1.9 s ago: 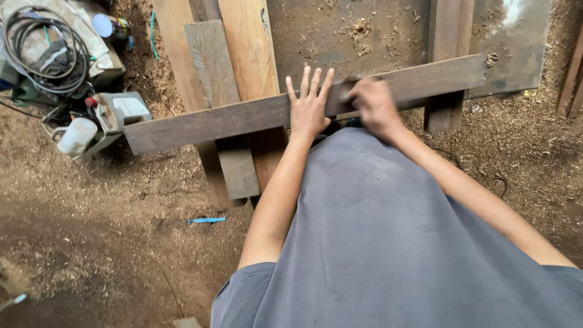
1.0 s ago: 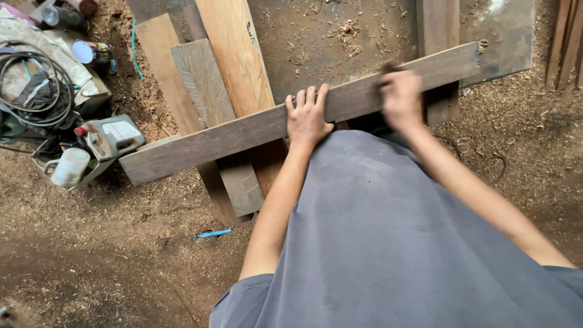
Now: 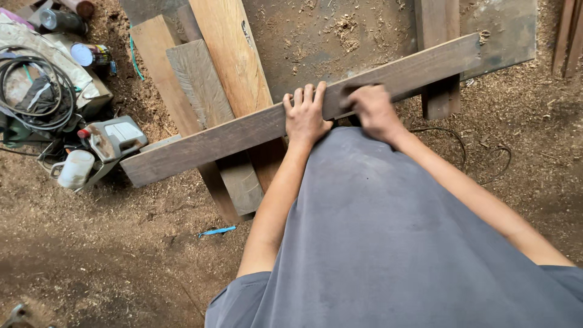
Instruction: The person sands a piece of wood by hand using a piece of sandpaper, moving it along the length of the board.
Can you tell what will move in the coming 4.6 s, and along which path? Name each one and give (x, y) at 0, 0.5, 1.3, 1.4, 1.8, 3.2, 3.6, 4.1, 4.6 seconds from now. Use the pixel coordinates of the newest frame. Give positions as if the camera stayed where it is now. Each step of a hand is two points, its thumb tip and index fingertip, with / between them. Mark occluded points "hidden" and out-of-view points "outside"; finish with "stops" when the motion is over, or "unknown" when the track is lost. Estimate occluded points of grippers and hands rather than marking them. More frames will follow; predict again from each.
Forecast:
long dark wooden plank: (303, 110) (308, 110) (312, 97) (310, 98) (303, 100) (300, 97) (292, 78) stops
folded brown sandpaper: (350, 97) (350, 98) (421, 49) (393, 62) (365, 64) (347, 89) (347, 58) (390, 31) (393, 34)
left hand: (326, 123)/(321, 83) (330, 122)/(326, 81) (325, 117)/(316, 71) (322, 115)/(314, 71) (305, 108)/(314, 72) (307, 101)/(309, 64) (310, 87)/(306, 68) (305, 79)/(309, 63) (307, 80)/(307, 66)
right hand: (364, 106)/(358, 100) (365, 104)/(360, 97) (423, 58)/(422, 55) (392, 71)/(392, 66) (371, 73)/(370, 65) (359, 101)/(358, 95) (351, 73)/(348, 66) (389, 46)/(385, 44) (395, 47)/(393, 42)

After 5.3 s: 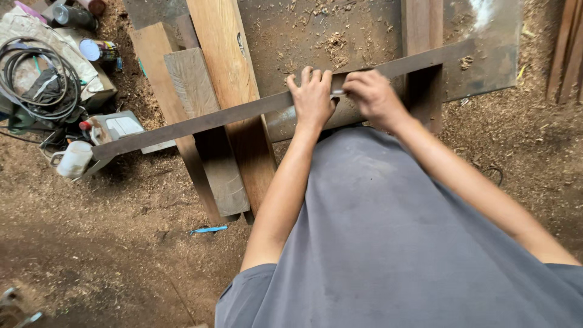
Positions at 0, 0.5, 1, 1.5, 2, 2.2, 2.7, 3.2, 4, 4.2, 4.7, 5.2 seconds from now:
long dark wooden plank: (287, 99) (291, 102) (291, 109) (288, 105) (286, 104) (286, 105) (280, 105) (282, 104) (279, 101) (279, 100) (276, 102) (286, 111)
folded brown sandpaper: (341, 84) (368, 81) (371, 78) (375, 79) (368, 78) (373, 77) (395, 71) (401, 68) (363, 77) (425, 57) (398, 66) (374, 94)
left hand: (327, 97)/(327, 76) (323, 97)/(331, 84) (339, 107)/(332, 82) (338, 100)/(331, 83) (337, 98)/(329, 83) (337, 98)/(329, 83) (336, 101)/(329, 81) (334, 99)/(328, 82) (334, 97)/(326, 79) (335, 99)/(324, 79) (309, 96)/(307, 87) (317, 111)/(316, 98)
right hand: (351, 96)/(348, 91) (378, 97)/(375, 88) (372, 95)/(368, 60) (379, 88)/(369, 64) (373, 91)/(364, 63) (381, 90)/(372, 62) (403, 81)/(395, 58) (411, 78)/(402, 55) (378, 84)/(366, 65) (424, 67)/(416, 47) (402, 78)/(397, 56) (378, 106)/(374, 79)

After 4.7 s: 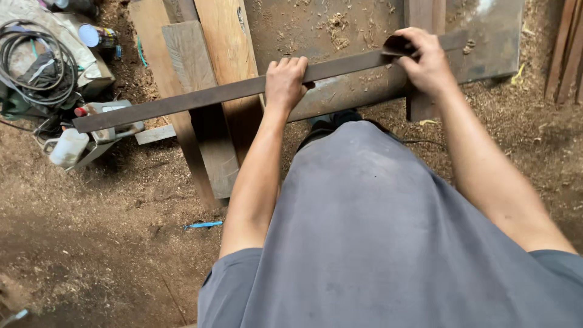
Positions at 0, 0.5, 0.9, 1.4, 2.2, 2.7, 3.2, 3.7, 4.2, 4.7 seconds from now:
long dark wooden plank: (271, 82) (282, 92) (281, 92) (280, 93) (275, 93) (274, 92) (274, 91) (278, 89) (274, 93) (271, 92)
folded brown sandpaper: (394, 47) (370, 75) (341, 76) (330, 74) (384, 52) (389, 46) (373, 57) (369, 65) (355, 70) (357, 66)
left hand: (305, 78)/(303, 67) (313, 93)/(311, 79) (310, 93)/(312, 77) (311, 90)/(312, 74) (313, 93)/(310, 74) (315, 93)/(310, 73) (314, 90)/(309, 72) (317, 92)/(309, 72) (315, 92)/(307, 73) (307, 90)/(307, 75)
right hand: (398, 60)/(393, 37) (373, 87)/(370, 59) (349, 89)/(340, 66) (329, 89)/(328, 60) (380, 67)/(385, 36) (382, 65)/(385, 38) (370, 74)/(375, 43) (366, 86)/(369, 51) (358, 91)/(349, 55) (356, 86)/(351, 51)

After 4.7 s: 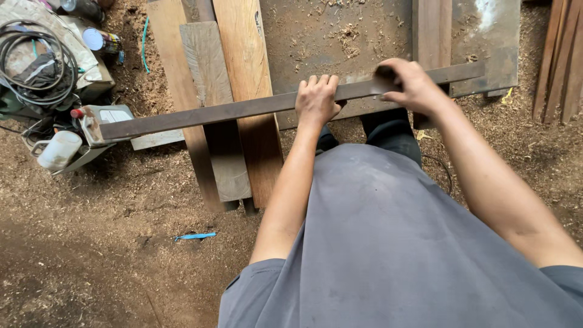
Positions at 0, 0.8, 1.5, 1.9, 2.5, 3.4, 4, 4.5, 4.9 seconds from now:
folded brown sandpaper: (383, 80) (352, 88) (395, 77) (369, 86) (395, 83) (380, 84) (397, 84) (392, 82) (365, 84)
left hand: (329, 101)/(332, 86) (330, 100)/(333, 83) (341, 105)/(332, 86) (343, 103)/(337, 84) (336, 100)/(336, 85) stops
right hand: (381, 98)/(378, 66) (356, 105)/(348, 71) (393, 95)/(395, 58) (372, 104)/(365, 69) (396, 101)/(389, 65) (386, 104)/(378, 69) (398, 103)/(393, 65) (394, 98)/(387, 70) (369, 100)/(362, 68)

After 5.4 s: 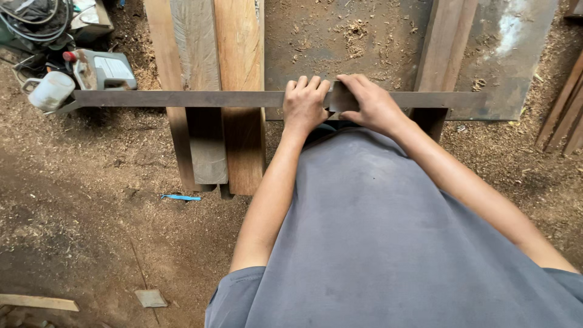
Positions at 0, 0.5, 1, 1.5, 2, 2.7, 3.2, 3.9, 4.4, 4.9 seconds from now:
folded brown sandpaper: (342, 97) (361, 97) (366, 96) (357, 97) (362, 98) (361, 97) (354, 98) (347, 95) (359, 97) (354, 98)
left hand: (321, 102)/(326, 86) (319, 105)/(323, 89) (321, 105)/(324, 90) (320, 105)/(323, 91) (319, 104)/(323, 91) (318, 106)/(323, 92) (331, 111)/(327, 90) (308, 110)/(301, 92) (305, 110)/(300, 91) (303, 108)/(300, 91)
right hand: (343, 118)/(341, 76) (360, 118)/(362, 76) (363, 119)/(366, 76) (358, 118)/(354, 76) (361, 118)/(358, 75) (359, 115)/(359, 78) (353, 113)/(352, 82) (346, 108)/(346, 82) (359, 108)/(360, 84) (357, 109)/(355, 83)

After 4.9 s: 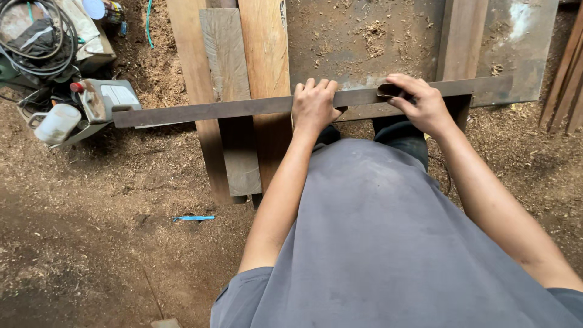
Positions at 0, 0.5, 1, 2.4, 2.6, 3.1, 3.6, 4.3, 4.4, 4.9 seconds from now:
folded brown sandpaper: (388, 92) (397, 89) (394, 90) (340, 100) (394, 88) (404, 88) (431, 88) (466, 82) (434, 85) (437, 77)
left hand: (333, 108)/(331, 91) (333, 108)/(330, 90) (334, 107)/(329, 92) (335, 103)/(330, 90) (331, 108)/(328, 93) (334, 111)/(328, 92) (371, 115)/(377, 81) (372, 105)/(366, 84) stops
right hand: (391, 102)/(389, 78) (397, 97)/(397, 75) (393, 97)/(389, 79) (346, 114)/(340, 88) (397, 97)/(395, 76) (408, 97)/(406, 76) (432, 100)/(431, 81) (467, 89)/(469, 69) (436, 92)/(433, 73) (439, 88)/(439, 65)

